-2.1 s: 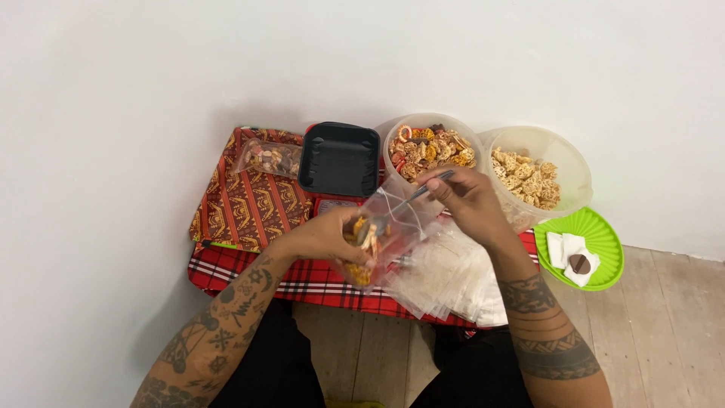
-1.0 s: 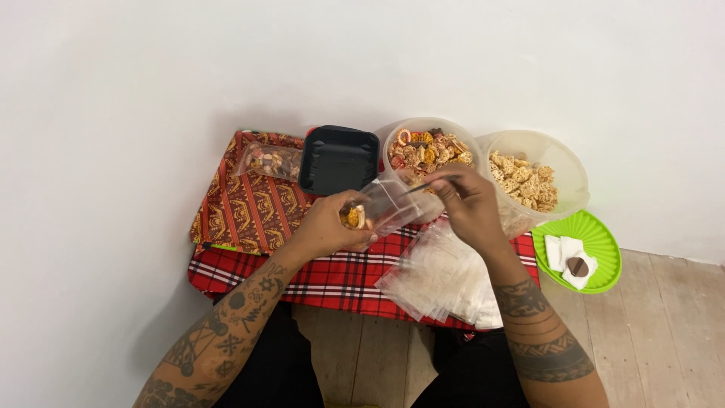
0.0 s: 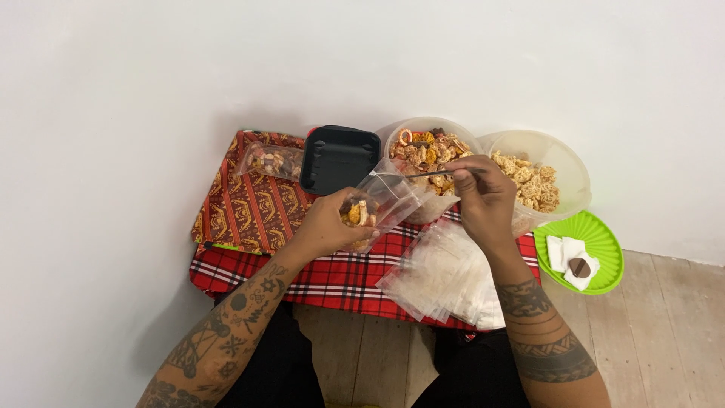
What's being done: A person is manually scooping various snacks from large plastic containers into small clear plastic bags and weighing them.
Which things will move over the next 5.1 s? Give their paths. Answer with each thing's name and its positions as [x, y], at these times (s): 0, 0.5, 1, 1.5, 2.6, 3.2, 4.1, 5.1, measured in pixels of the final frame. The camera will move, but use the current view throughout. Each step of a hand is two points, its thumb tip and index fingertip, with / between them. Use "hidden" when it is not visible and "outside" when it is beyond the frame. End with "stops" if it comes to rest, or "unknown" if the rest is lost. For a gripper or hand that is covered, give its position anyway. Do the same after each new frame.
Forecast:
metal spoon: [428, 175] [423, 180] [415, 189] [418, 185] [431, 176] [448, 175] [457, 171] [434, 171]
right hand: [459, 169]/[448, 167] [450, 174]/[438, 173] [435, 180]/[426, 181] [443, 177]/[433, 176] [457, 166]/[448, 166] [467, 164]/[462, 164] [490, 162]/[483, 163] [434, 166]/[434, 168]

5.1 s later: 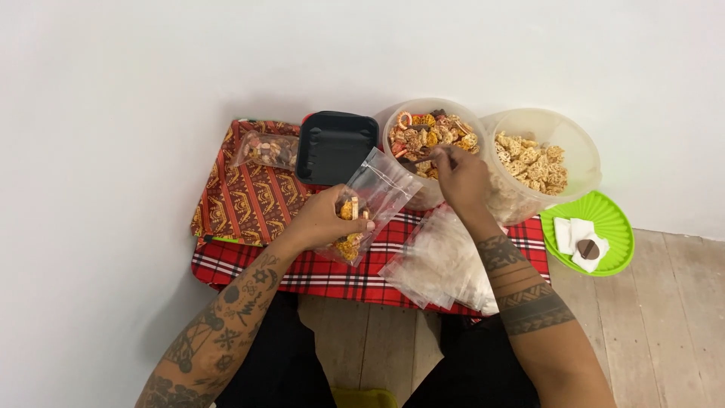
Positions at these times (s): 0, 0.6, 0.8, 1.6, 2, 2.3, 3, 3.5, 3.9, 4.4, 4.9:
metal spoon: [433, 156] [472, 143] [476, 137] [415, 170] [433, 157] [472, 131] [445, 160] [458, 154] [448, 152] [441, 156] [432, 159]
left hand: [376, 227]/[352, 194] [368, 225]/[356, 199] [373, 227]/[352, 195] [375, 229]/[364, 201] [374, 229]/[367, 198] [374, 228]/[367, 198] [372, 229]/[365, 198] [373, 230]/[364, 202] [367, 240]/[358, 213] stops
right hand: [433, 152]/[433, 153] [508, 137]/[500, 135] [514, 129]/[506, 126] [437, 164]/[429, 161] [472, 139]/[462, 138] [520, 127]/[509, 123] [467, 149]/[462, 149] [492, 143]/[485, 142] [472, 139]/[467, 146] [462, 147]/[457, 147] [441, 152]/[436, 152]

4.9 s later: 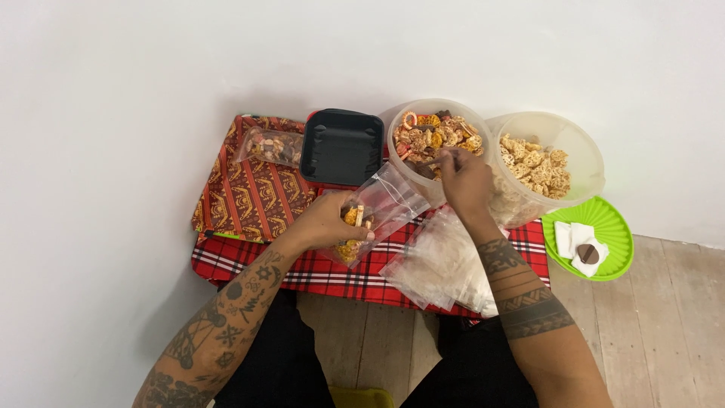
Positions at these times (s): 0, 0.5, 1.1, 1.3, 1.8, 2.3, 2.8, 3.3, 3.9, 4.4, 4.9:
metal spoon: [435, 162] [455, 151] [476, 139] [435, 164] [414, 179] [420, 172] [409, 183] stops
right hand: [444, 155]/[439, 155] [487, 144]/[479, 143] [516, 130]/[507, 128] [467, 148]/[459, 147] [436, 169]/[429, 164] [443, 166]/[435, 161] [429, 177]/[422, 174] stops

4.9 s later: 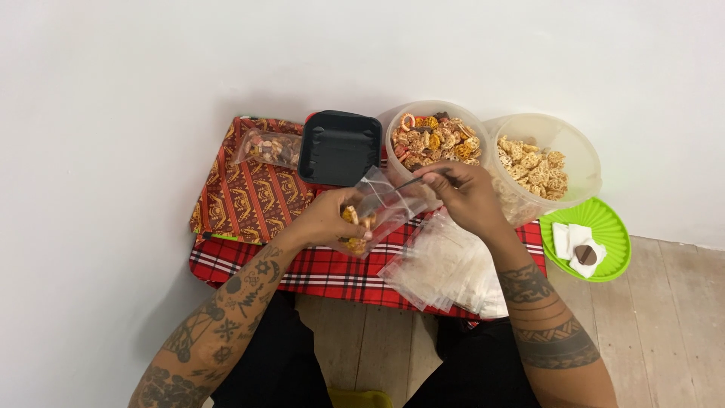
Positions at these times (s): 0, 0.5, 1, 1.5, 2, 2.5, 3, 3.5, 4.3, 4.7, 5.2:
metal spoon: [406, 185] [418, 177] [465, 138] [440, 168] [457, 159] [442, 167] [436, 168] [441, 163] [444, 145] [440, 149] [467, 153]
right hand: [426, 175]/[419, 174] [443, 169]/[434, 167] [512, 133]/[498, 131] [452, 159]/[447, 162] [489, 149]/[481, 149] [454, 156]/[452, 160] [448, 162]/[440, 162] [460, 158]/[453, 154] [462, 142]/[457, 138] [465, 144]/[457, 146] [500, 145]/[492, 143]

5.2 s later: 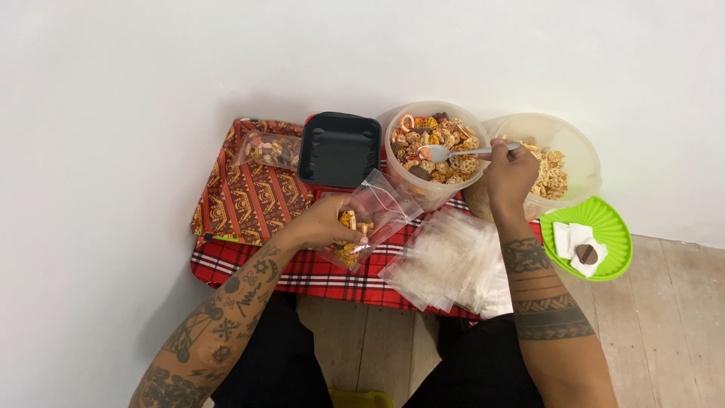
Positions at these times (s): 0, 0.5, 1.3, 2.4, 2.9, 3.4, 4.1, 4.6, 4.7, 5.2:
clear plastic zip bag of mixed snacks: [367, 220] [367, 220] [367, 215] [371, 215] [371, 216] [370, 216] [365, 210] [362, 212] [362, 211] [358, 200]
metal spoon: [467, 152] [467, 153] [482, 144] [410, 179] [405, 185] [402, 189] [473, 135] [469, 174] [469, 178] hidden
left hand: [367, 247]/[364, 215] [367, 248]/[363, 216] [368, 240]/[362, 211] [371, 240]/[366, 215] [373, 240]/[367, 216] [369, 241]/[366, 217] [368, 237]/[363, 208] [364, 239]/[359, 208] [364, 239]/[358, 208] [366, 226]/[359, 193]
right hand: [500, 144]/[492, 142] [499, 146]/[491, 144] [518, 135]/[509, 130] [433, 168]/[423, 165] [428, 173]/[420, 171] [426, 176]/[418, 176] [523, 126]/[509, 125] [482, 181]/[479, 172] [480, 187]/[477, 177] [476, 152]/[484, 135]

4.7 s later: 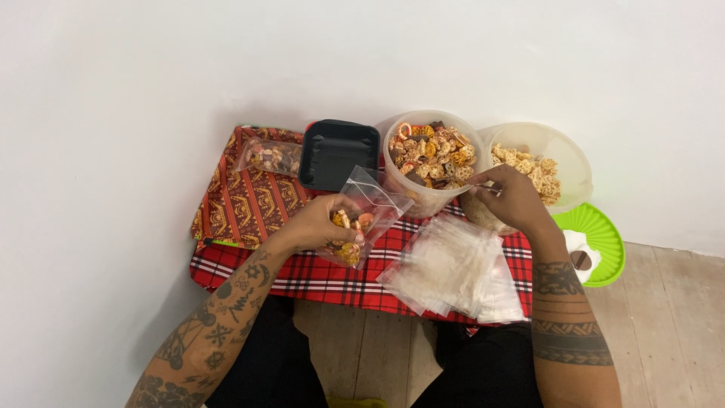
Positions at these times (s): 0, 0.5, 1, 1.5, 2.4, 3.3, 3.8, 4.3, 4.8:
clear plastic zip bag of mixed snacks: [360, 216] [357, 205] [337, 132] [344, 129] [346, 141] stops
left hand: [363, 243]/[357, 213] [365, 231]/[358, 199] [361, 154]/[331, 126] [347, 163]/[318, 124] [337, 162]/[324, 135] [307, 168]/[307, 164] [312, 214]/[313, 210] [336, 265]/[330, 244] [338, 266]/[332, 242]
right hand: [477, 192]/[474, 183] [473, 158]/[481, 142] [365, 186]/[373, 167] [369, 181]/[380, 159] [367, 179]/[371, 157] [484, 205]/[483, 203] [475, 266]/[474, 260] [471, 268]/[469, 262] [466, 268]/[464, 260]

